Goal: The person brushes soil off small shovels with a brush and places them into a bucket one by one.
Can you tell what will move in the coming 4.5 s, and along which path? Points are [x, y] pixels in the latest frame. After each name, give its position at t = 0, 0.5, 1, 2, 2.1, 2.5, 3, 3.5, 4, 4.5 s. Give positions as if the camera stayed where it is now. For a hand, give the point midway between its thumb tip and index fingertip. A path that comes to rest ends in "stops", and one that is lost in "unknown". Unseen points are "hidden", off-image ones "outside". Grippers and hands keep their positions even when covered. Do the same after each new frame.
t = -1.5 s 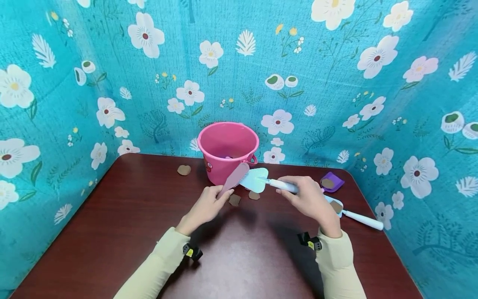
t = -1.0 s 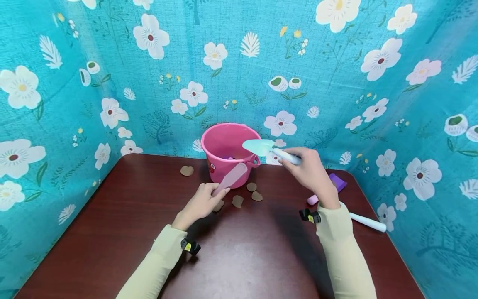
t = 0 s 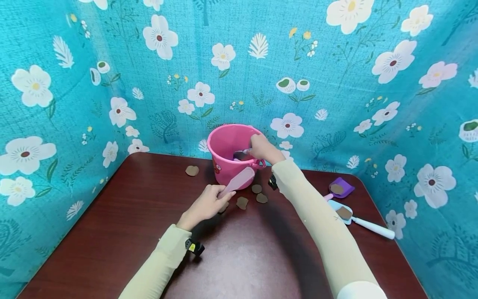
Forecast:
pink brush: [237, 183] [237, 182] [240, 184] [240, 185] [241, 185] [245, 186] [259, 199] [253, 193] [241, 184] [256, 197]
light blue shovel: [356, 220] [356, 220] [356, 220] [357, 221] [357, 221] [312, 195] [283, 196] [276, 194] [280, 197] [279, 198]
brown soil piece: [344, 213] [344, 213] [344, 213] [344, 214] [344, 214] [299, 190] [257, 190] [259, 189] [261, 189] [256, 188]
left hand: [235, 200] [235, 200] [237, 201] [238, 203] [238, 203] [243, 204] [254, 215] [246, 209] [237, 201] [250, 212]
right hand: [252, 152] [262, 142] [342, 194] unknown

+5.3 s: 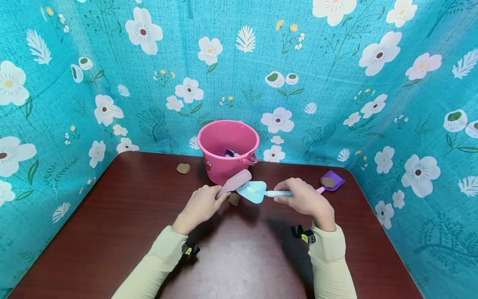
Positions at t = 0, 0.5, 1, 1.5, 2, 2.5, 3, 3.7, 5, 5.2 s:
pink brush: [234, 183] [230, 179] [247, 191] [233, 184] [248, 190] [239, 188] [236, 182] [241, 187] [242, 184] [248, 190]
brown soil piece: [236, 200] [232, 210] stops
left hand: [228, 199] [227, 196] [244, 209] [232, 201] [244, 207] [237, 205] [234, 200] [236, 204] [239, 203] [241, 208]

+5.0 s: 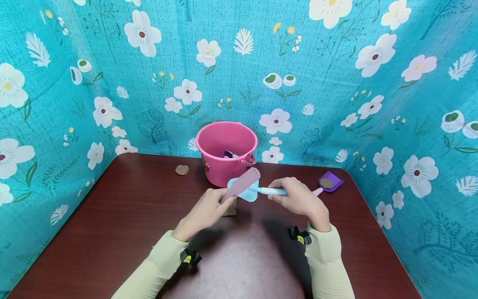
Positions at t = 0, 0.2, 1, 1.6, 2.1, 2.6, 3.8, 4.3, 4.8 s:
pink brush: [240, 184] [246, 191] [237, 183] [241, 187] [217, 169] [217, 166] [239, 183] [229, 178] [241, 184]
light blue shovel: [260, 190] [262, 191] [262, 190] [261, 190] [262, 187] [258, 180] [263, 181] [267, 180] [262, 182]
left hand: [238, 204] [240, 208] [234, 201] [234, 203] [215, 187] [217, 184] [236, 202] [227, 196] [238, 203]
right hand: [273, 196] [271, 198] [273, 198] [273, 196] [277, 193] [272, 188] [276, 189] [279, 188] [274, 189]

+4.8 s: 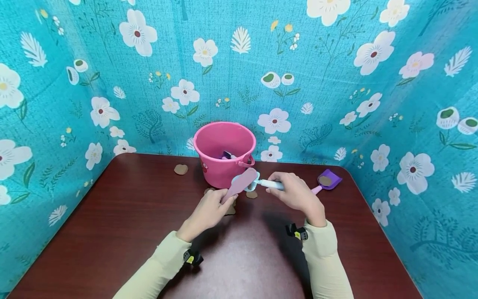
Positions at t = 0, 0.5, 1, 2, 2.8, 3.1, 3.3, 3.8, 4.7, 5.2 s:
pink brush: [240, 184] [230, 181] [233, 182] [228, 177] [228, 178] [228, 178] [234, 180] [231, 179] [225, 180] [231, 187]
light blue shovel: [260, 182] [264, 181] [260, 182] [263, 179] [262, 180] [264, 179] [260, 181] [262, 180] [257, 142] [237, 137]
left hand: [237, 203] [227, 199] [232, 199] [230, 195] [230, 196] [230, 195] [234, 199] [231, 197] [223, 198] [227, 203]
right hand: [272, 189] [276, 188] [272, 189] [274, 187] [275, 187] [276, 187] [272, 188] [274, 187] [268, 150] [241, 139]

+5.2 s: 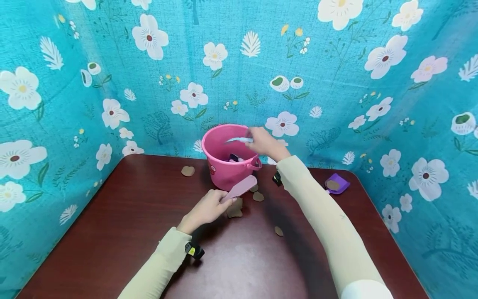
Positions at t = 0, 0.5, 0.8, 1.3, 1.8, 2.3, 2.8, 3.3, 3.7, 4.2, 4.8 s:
pink brush: [239, 189] [238, 188] [238, 189] [238, 190] [240, 190] [240, 191] [240, 189] [239, 188] [242, 186] [254, 196] [243, 190]
light blue shovel: [245, 140] [239, 149] [239, 153] [244, 156] stops
purple shovel with pink handle: [332, 188] [332, 188] [332, 188] [332, 188] [332, 188] [332, 189] [329, 187] [318, 187] [290, 194] [277, 195] [279, 194]
brown soil piece: [332, 184] [332, 184] [332, 184] [332, 184] [333, 184] [333, 184] [321, 180] [305, 182] [277, 193] [254, 188] [244, 195]
left hand: [235, 206] [234, 205] [234, 205] [235, 205] [236, 206] [237, 207] [236, 206] [237, 205] [239, 205] [248, 214] [235, 207]
right hand: [249, 141] [244, 150] [243, 153] [246, 144] [305, 163] [327, 201] [337, 198] [328, 195] [304, 195] [286, 195] [292, 194]

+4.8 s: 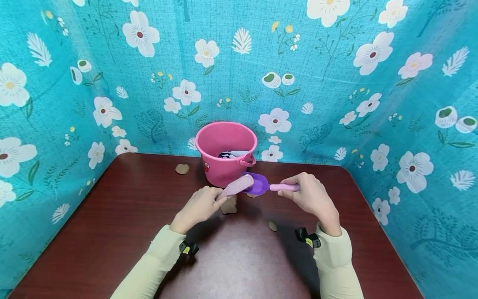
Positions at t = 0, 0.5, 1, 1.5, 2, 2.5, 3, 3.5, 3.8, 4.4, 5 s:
pink brush: [236, 186] [228, 178] [246, 188] [236, 184] [236, 180] [245, 189] [229, 179] [244, 186] [244, 188] [226, 177] [246, 189]
brown soil piece: [236, 191] [228, 197] [228, 197] [228, 197] [228, 197] [228, 197] [228, 197] [228, 197] [228, 197] [228, 197] hidden
left hand: [229, 203] [225, 197] [241, 206] [231, 201] [233, 199] [239, 207] [225, 197] [239, 205] [239, 207] [225, 195] [240, 207]

